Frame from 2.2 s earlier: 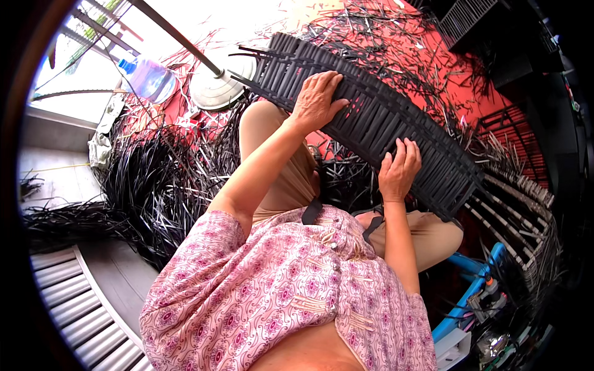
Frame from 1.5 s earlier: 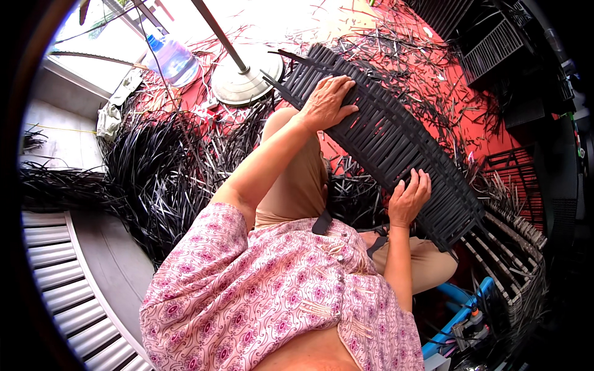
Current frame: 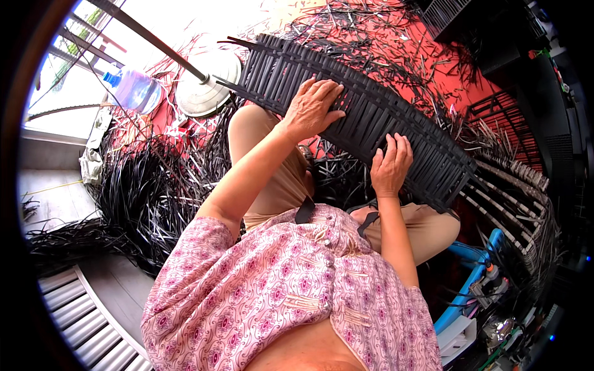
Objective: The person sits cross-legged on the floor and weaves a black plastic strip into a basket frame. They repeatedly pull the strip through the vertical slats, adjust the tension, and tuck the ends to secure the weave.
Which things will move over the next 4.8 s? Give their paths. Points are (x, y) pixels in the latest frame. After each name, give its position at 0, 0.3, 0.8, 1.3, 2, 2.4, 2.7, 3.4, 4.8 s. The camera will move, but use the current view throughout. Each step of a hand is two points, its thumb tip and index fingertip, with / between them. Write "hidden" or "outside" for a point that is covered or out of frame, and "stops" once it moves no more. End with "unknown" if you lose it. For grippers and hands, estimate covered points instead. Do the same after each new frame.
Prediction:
black woven basket frame: (360, 109) (360, 113) (369, 116) (376, 124) (384, 129) (384, 130) (387, 128) (399, 131) (317, 105)
left hand: (343, 114)/(341, 86) (338, 111)/(334, 83) (372, 131)/(371, 103) (407, 167)/(411, 139) (405, 162)/(413, 136) (397, 146)/(414, 136) (397, 144)/(412, 135) (400, 141)/(413, 130) (232, 216)/(233, 218)
right hand: (381, 150)/(391, 136) (379, 151)/(388, 136) (378, 151)/(389, 135) (374, 151)/(385, 137) (425, 163)/(436, 154) (477, 181)/(477, 172) (441, 196)/(447, 189) (429, 250)/(429, 246) (322, 342)/(309, 333)

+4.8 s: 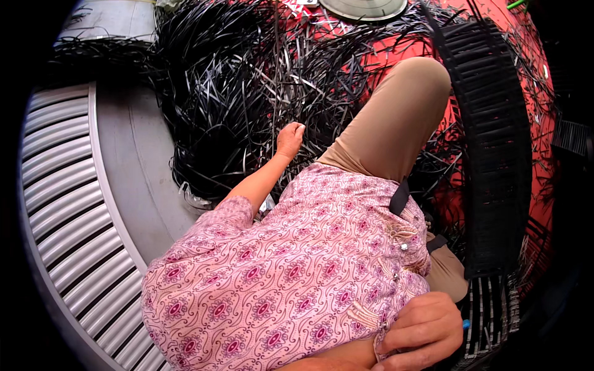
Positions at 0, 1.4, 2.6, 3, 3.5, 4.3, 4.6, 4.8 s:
long black plastic strip: hidden hidden (264, 82) (293, 89) (390, 78) (412, 126) (428, 162) (446, 152)
left hand: (302, 126)/(301, 128) (248, 144)/(245, 145) (227, 58)/(243, 53) (234, 56)/(246, 53) (345, 65)/(370, 71) (336, 39)/(342, 37) (366, 98)/(357, 81) (393, 106)/(404, 86)
right hand: outside/(389, 361) (327, 287)/(329, 242) (295, 128)/(295, 102) (412, 129)/(394, 96) (512, 173)/(517, 140) (486, 208)/(477, 202) (499, 233)/(495, 226) (493, 213)/(491, 204)

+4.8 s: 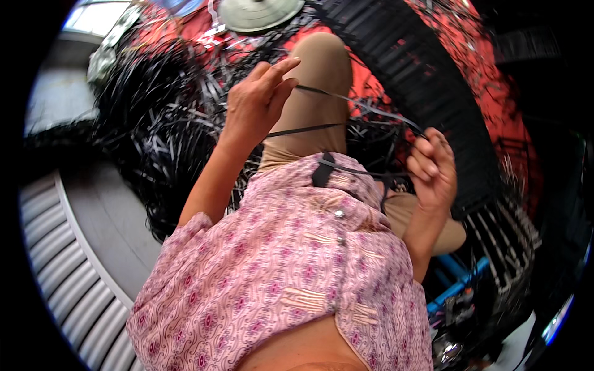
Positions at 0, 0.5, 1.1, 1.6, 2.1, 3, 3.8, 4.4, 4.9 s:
long black plastic strip: (362, 105) (437, 150) (415, 143) (400, 172) (421, 161) (355, 151) (386, 183) (473, 120) (548, 164)
left hand: (298, 88)/(301, 67) (394, 95)/(394, 91) (364, 131)/(358, 127) (431, 158)/(429, 153) (422, 142)/(422, 146) (419, 174)/(430, 167) (436, 179)/(438, 174) outside outside
right hand: (440, 140)/(434, 132) (463, 164)/(460, 156) (460, 167)/(455, 155) (414, 166)/(403, 169) (427, 168)/(421, 162) (432, 172)/(425, 156) (416, 169)/(415, 161) (450, 219)/(454, 208) (535, 314)/(536, 310)

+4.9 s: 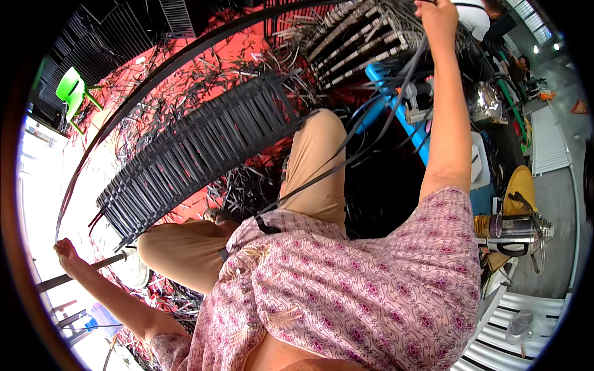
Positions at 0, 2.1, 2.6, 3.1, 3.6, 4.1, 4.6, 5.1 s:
long black plastic strip: (190, 51) (128, 129) (161, 125) (183, 120) (170, 170) (139, 86) (188, 78) (330, 75)
left hand: (60, 242)/(61, 238) (101, 257)/(103, 255) (114, 270)/(115, 268) (116, 270)/(119, 272) (112, 252)/(115, 250) (131, 105)/(138, 104) (163, 73)/(166, 72) (201, 89)/(202, 86)

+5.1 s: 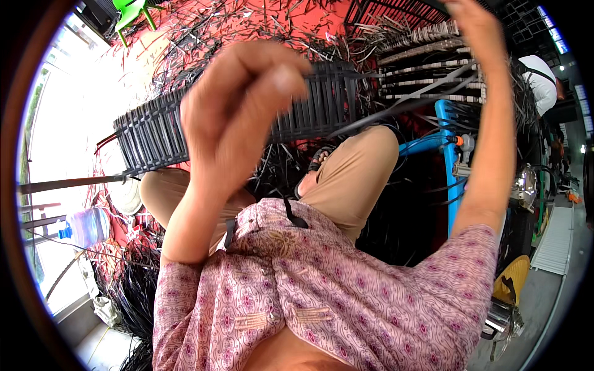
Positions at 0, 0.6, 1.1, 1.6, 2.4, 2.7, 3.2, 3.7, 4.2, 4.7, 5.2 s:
black woven basket frame: (265, 107) (265, 107) (231, 120) (226, 119) (218, 161) (221, 161) (229, 141) (227, 145) (222, 146) (225, 147) (224, 140)
long black plastic strip: (408, 97) (428, 93) (359, 94) (377, 157) (316, 195) (309, 191) (331, 148) (334, 137) (334, 137) (334, 139) (330, 149)
left hand: (291, 70)/(291, 64) (413, 277)/(393, 260) (263, 158)/(269, 157) (193, 141)/(205, 141) (288, 183)/(280, 178) (303, 184)/(293, 178) (320, 118)/(313, 119) (324, 106)/(317, 107) (322, 105)/(315, 109) (321, 106)/(317, 109) (318, 119)/(314, 119)
right hand: (490, 10)/(487, 8) (420, 58)/(414, 58) (358, 93)/(357, 91) (338, 112)/(336, 118) (314, 173)/(315, 181) (314, 173)/(315, 182) (330, 117)/(330, 126) (331, 108)/(331, 115) (330, 109)/(331, 117) (331, 110)/(332, 118) (329, 117)/(329, 126)

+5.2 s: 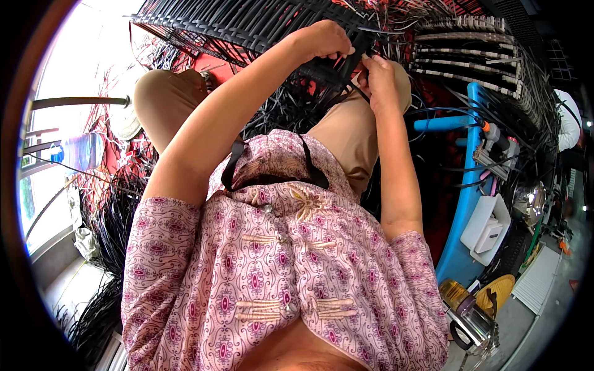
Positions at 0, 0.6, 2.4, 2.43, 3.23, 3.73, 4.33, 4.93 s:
black woven basket frame: (251, 23) (240, 30) (233, 64) (236, 62) (250, 60) (254, 56) (255, 54) (264, 50)
long black plastic strip: (357, 88) (346, 107) (350, 89) (352, 88) (350, 94) (361, 97) (354, 82) (362, 88)
left hand: (352, 53)/(347, 53) (342, 67)/(335, 69) (309, 128)/(298, 123) (310, 130)/(299, 124) (316, 133)/(309, 122) (314, 134)/(308, 122) (315, 136)/(310, 122) (318, 128)/(312, 117)
right hand: (363, 56)/(362, 64) (355, 71)/(356, 83) (324, 126)/(323, 121) (324, 127)/(323, 119) (329, 130)/(321, 129) (368, 103)/(356, 103) (361, 70)/(350, 71) (374, 73)/(361, 69)

